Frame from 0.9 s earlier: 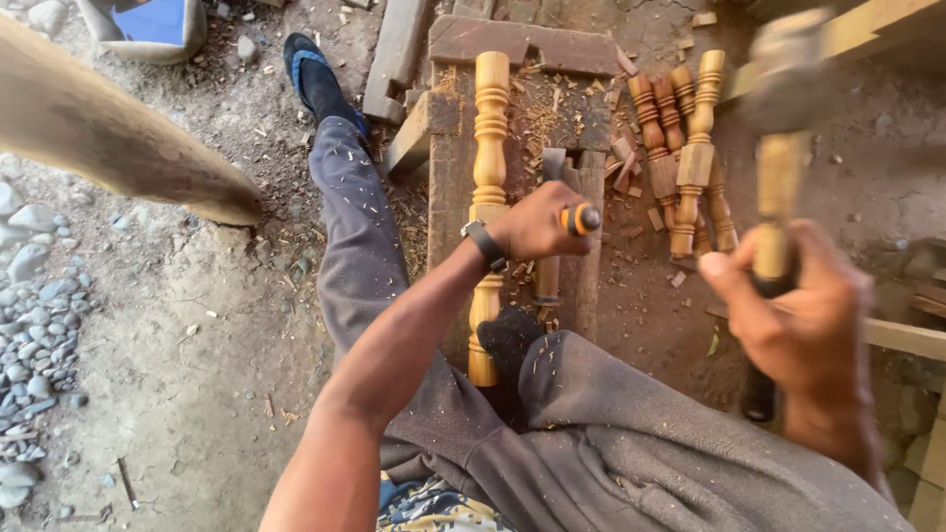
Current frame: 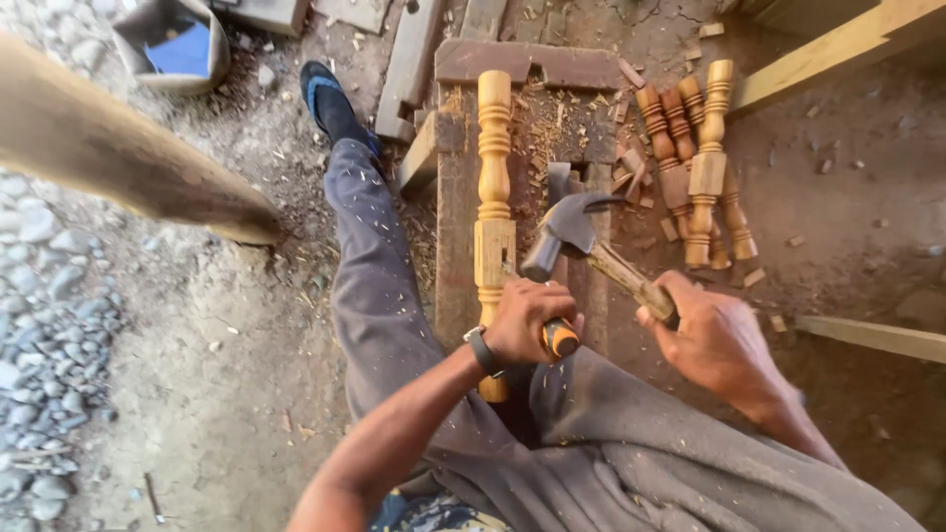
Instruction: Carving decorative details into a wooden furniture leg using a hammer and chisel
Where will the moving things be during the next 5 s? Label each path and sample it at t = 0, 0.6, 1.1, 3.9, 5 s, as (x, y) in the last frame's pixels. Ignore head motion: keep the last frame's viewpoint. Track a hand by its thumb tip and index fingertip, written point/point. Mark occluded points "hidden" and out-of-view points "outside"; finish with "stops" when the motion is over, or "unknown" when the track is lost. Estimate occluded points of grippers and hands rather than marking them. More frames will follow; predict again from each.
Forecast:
claw hammer with wooden handle: (599, 254) (623, 238) (612, 245) (618, 244) (718, 206)
chisel with orange and black handle: (550, 325) (476, 166) (502, 202) (538, 251) (535, 201)
left hand: (574, 306)/(572, 310) (486, 131)/(488, 155) (547, 207)/(525, 217) (580, 264)/(569, 264) (557, 191)/(558, 200)
right hand: (650, 313)/(658, 298) (661, 310)/(675, 309) (654, 315)/(667, 304) (683, 299)/(692, 292) (733, 288)/(755, 298)

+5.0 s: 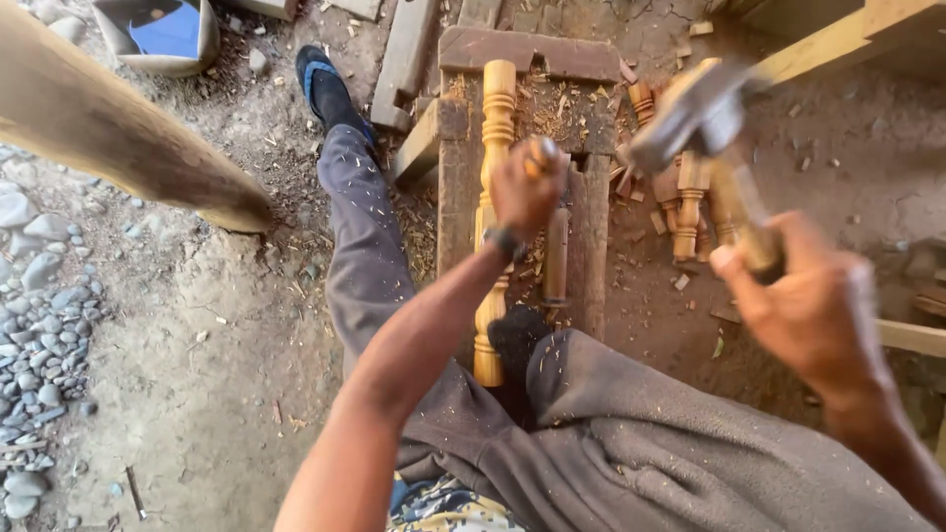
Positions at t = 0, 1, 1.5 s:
claw hammer with wooden handle: (726, 166) (636, 201) (655, 207)
chisel with orange and black handle: (537, 164) (534, 205) (518, 101)
left hand: (559, 154)/(559, 164) (576, 215)/(560, 224) (539, 105)/(532, 111)
right hand: (737, 249)/(759, 258) (690, 278)/(702, 272) (656, 297)/(671, 300)

